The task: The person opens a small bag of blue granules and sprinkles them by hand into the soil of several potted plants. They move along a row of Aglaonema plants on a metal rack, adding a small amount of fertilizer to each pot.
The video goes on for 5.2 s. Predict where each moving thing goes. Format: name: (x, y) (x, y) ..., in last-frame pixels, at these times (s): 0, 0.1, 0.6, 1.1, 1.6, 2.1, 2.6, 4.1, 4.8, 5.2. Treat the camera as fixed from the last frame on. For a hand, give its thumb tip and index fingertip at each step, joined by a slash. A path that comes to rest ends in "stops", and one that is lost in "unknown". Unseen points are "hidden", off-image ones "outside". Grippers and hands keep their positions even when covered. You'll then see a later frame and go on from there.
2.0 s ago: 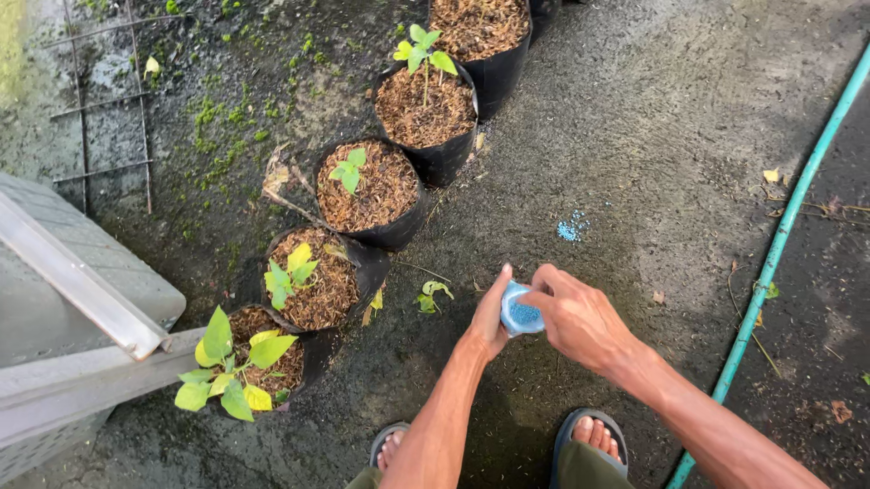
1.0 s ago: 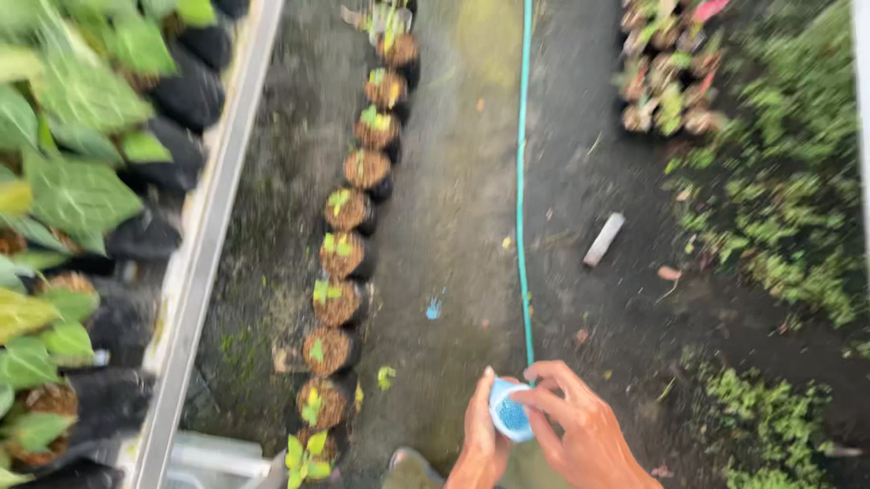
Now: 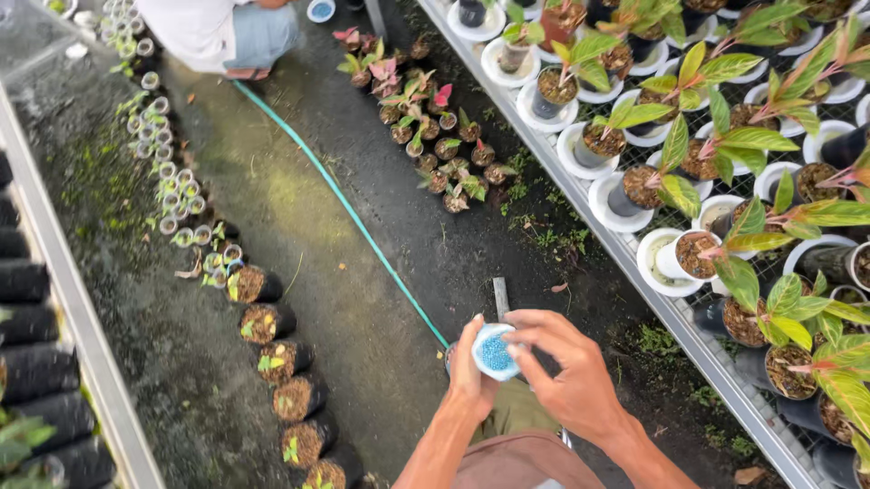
small plastic bag of blue granules: (496, 352) (487, 326) (495, 200) (509, 161) (497, 141) (505, 154) (502, 155) (577, 197) (634, 187) (702, 200)
left hand: (476, 317)/(501, 326) (476, 293)/(519, 302) (479, 168)/(498, 179) (499, 123)/(513, 146) (498, 103)/(505, 124) (515, 122)/(519, 142) (518, 124)/(520, 143) (598, 167)/(597, 187) (648, 153)/(651, 175) (714, 164)/(719, 189)
right hand: (517, 353)/(512, 340) (541, 304)/(534, 290) (532, 178)/(535, 168) (513, 114)/(521, 101) (499, 94)/(507, 87) (514, 105)/(522, 99) (516, 109)/(526, 102) (600, 167)/(612, 166) (678, 148)/(689, 144) (754, 157)/(770, 147)

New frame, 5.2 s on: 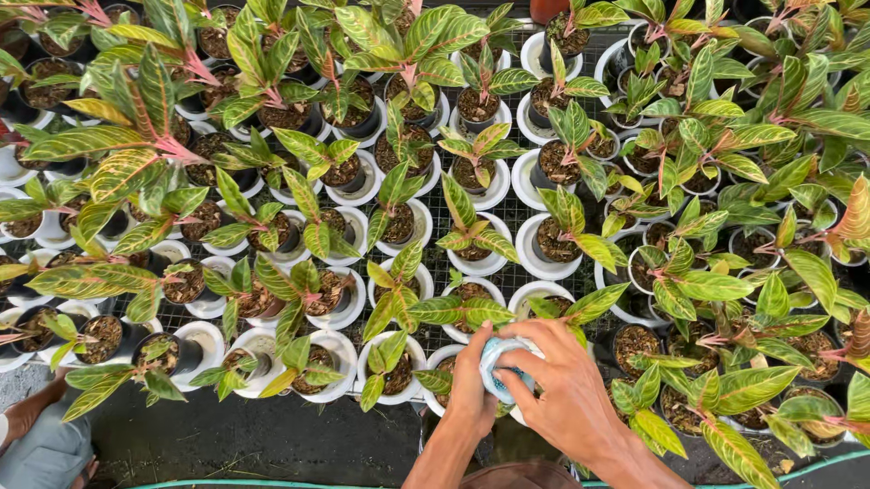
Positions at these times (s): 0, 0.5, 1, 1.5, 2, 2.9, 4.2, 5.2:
small plastic bag of blue granules: (507, 368) (494, 360) (517, 317) (506, 322) (523, 327) (524, 328) (520, 256) (532, 236)
left hand: (484, 326)/(508, 338) (473, 318)/(495, 331) (495, 279)/(515, 292) (486, 274)/(507, 285) (496, 291)/(518, 304) (497, 288)/(519, 299) (487, 225)/(511, 235) (501, 202)/(523, 211)
right hand: (501, 379)/(503, 360) (491, 367)/(496, 353) (584, 242)/(585, 233) (605, 87)/(603, 90) (589, 119)/(589, 114) (592, 109)/(589, 112) (636, 107)/(639, 93) (533, 211)/(529, 193)

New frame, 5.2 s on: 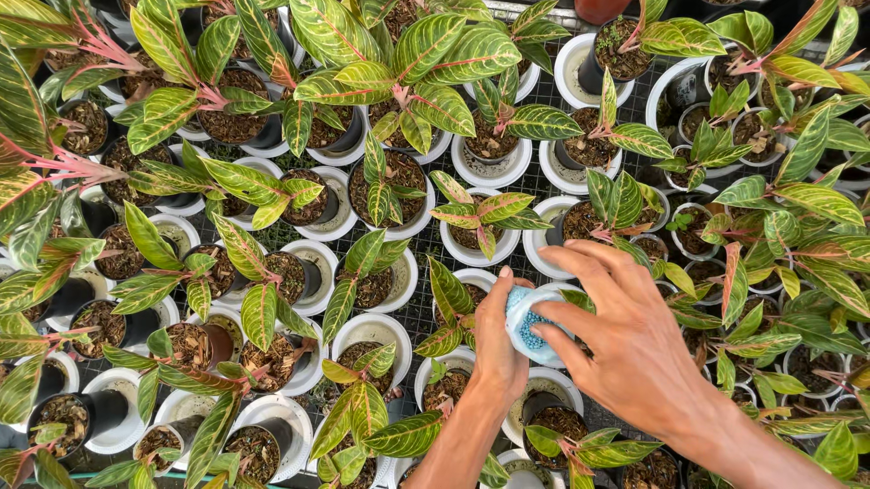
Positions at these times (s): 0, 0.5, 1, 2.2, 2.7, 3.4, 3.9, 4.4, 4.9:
small plastic bag of blue granules: (537, 326) (537, 322) (538, 319) (521, 335) (529, 343) (529, 341) (529, 341) (529, 321) (538, 323)
left hand: (503, 274)/(529, 288) (501, 273)/(527, 291) (503, 272)/(531, 288) (486, 280)/(516, 296) (495, 286)/(525, 300) (496, 283)/(527, 301) (495, 286)/(525, 301) (502, 268)/(529, 284) (507, 272)/(533, 285)
right hand: (545, 336)/(543, 309) (535, 335)/(537, 317) (538, 334)/(538, 313) (612, 159)/(613, 149) (613, 172)/(604, 157) (599, 153)/(598, 146) (596, 151)/(598, 147) (634, 162)/(640, 153) (551, 336)/(546, 310)

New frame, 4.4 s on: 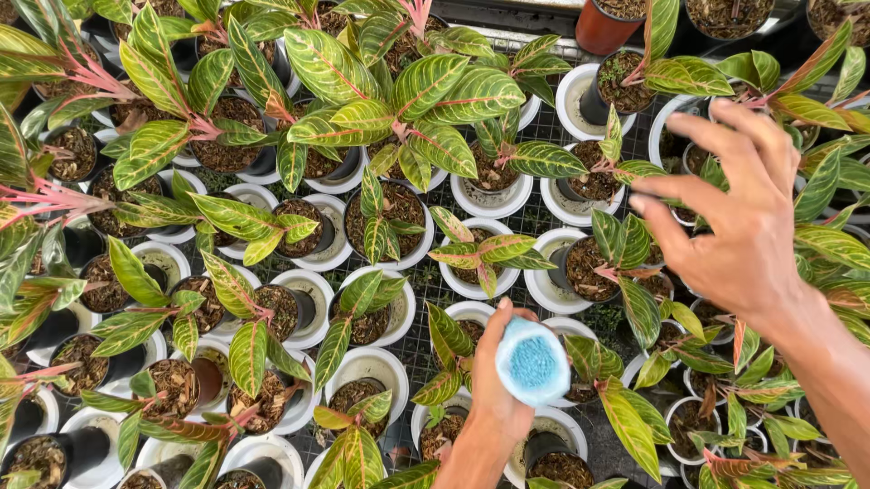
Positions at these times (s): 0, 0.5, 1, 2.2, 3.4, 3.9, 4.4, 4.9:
small plastic bag of blue granules: (531, 361) (541, 365) (539, 369) (546, 358) (555, 372) (553, 373) (540, 377) (546, 371)
left hand: (503, 305)/(531, 322) (508, 310)/(535, 323) (509, 314)/(537, 329) (515, 304)/(542, 318) (524, 312)/(551, 331) (523, 309)/(550, 330) (514, 320)/(540, 340) (514, 312)/(543, 328)
right hand: (640, 204)/(647, 195) (557, 391)/(551, 363) (542, 381)/(554, 367) (562, 372)/(560, 354) (614, 162)/(613, 159) (616, 160)/(610, 149) (667, 135)/(665, 127) (683, 269)/(676, 252)

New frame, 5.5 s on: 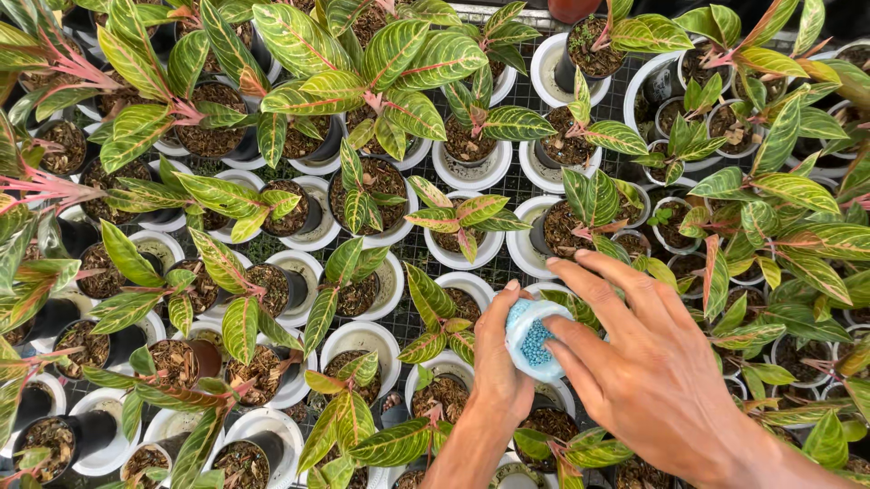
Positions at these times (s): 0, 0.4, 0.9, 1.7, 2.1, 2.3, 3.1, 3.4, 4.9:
right hand: (557, 355)/(556, 320) (559, 374)/(551, 332) (559, 373)/(550, 347) (554, 362)/(548, 340) (562, 369)/(555, 349) (556, 373)/(555, 351) (572, 343)/(569, 330) (664, 204)/(657, 192) (616, 50)/(623, 47)

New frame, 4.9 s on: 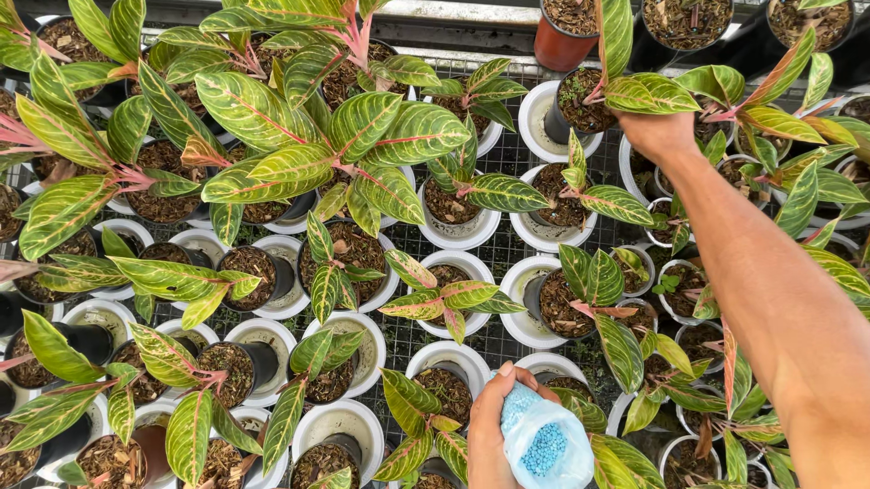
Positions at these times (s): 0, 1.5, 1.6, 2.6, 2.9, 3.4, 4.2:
small plastic bag of blue granules: (545, 440) (524, 401) (526, 400) (530, 403) (533, 404) (541, 410) (526, 410)
left hand: (503, 366)/(529, 384) (494, 337)/(518, 351) (497, 341)/(518, 353) (497, 349)/(522, 356) (498, 350)/(520, 358) (507, 350)/(531, 367) (488, 343)/(514, 360)
right hand: (606, 96)/(613, 92) (645, 244)/(643, 234) (639, 315)/(635, 300) (533, 456)/(531, 424) (530, 453)/(529, 429) (545, 447)/(542, 427) (600, 141)/(608, 135)

